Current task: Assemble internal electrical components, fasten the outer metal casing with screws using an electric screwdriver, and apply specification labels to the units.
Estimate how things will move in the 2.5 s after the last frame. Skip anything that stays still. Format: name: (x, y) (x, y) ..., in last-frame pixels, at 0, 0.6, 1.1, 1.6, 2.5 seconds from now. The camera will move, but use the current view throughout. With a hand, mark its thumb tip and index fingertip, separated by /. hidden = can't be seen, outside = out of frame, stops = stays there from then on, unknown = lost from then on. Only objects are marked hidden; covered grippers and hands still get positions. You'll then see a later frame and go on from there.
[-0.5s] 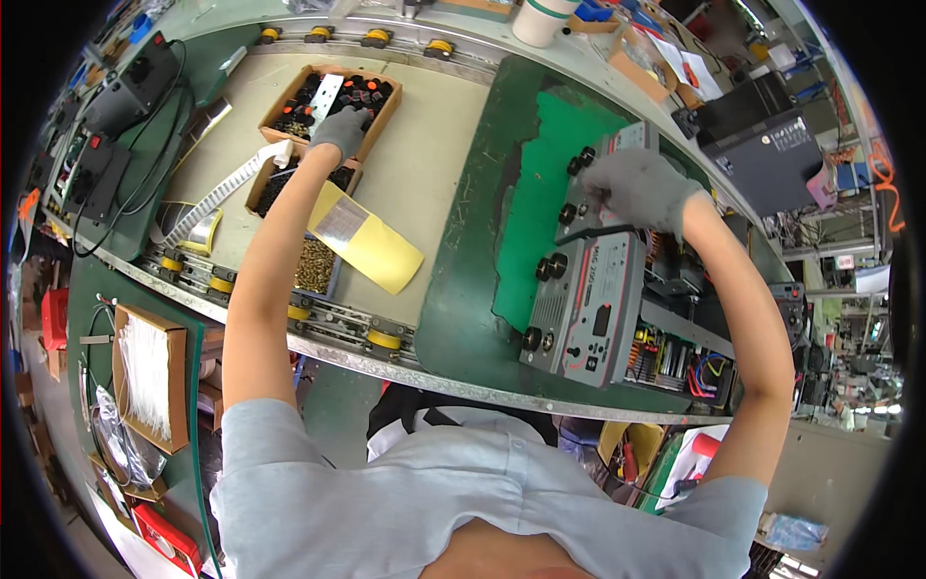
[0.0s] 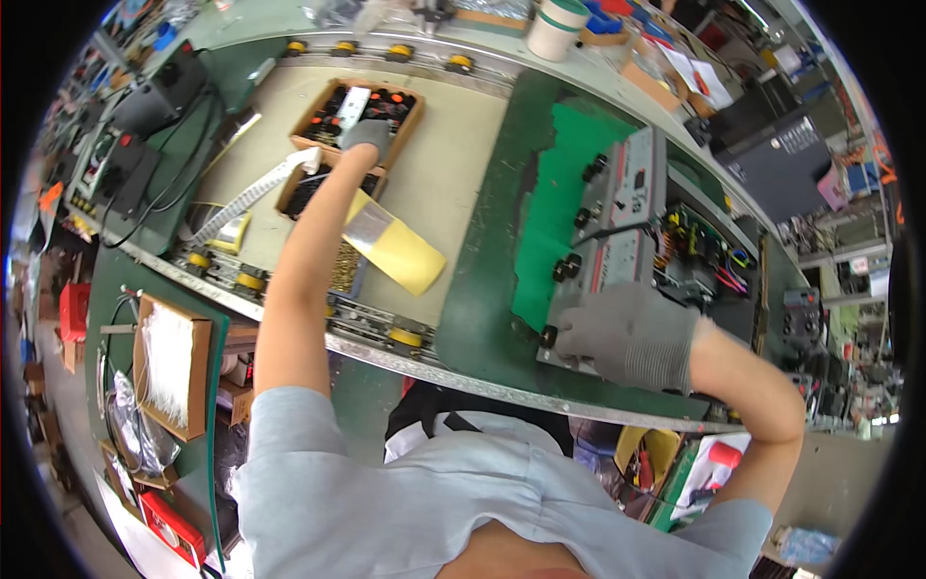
black knob with orange cap: hidden (408, 119) (540, 169) (592, 193) (605, 205)
left hand: (382, 137)/(380, 136) (396, 112)/(407, 105) (529, 168)/(547, 157) (590, 186)/(600, 182) (601, 197)/(608, 197)
right hand: (591, 362)/(585, 358) (567, 347)/(561, 345) (743, 221)/(744, 212) (749, 231)/(747, 222) (759, 230)/(752, 223)

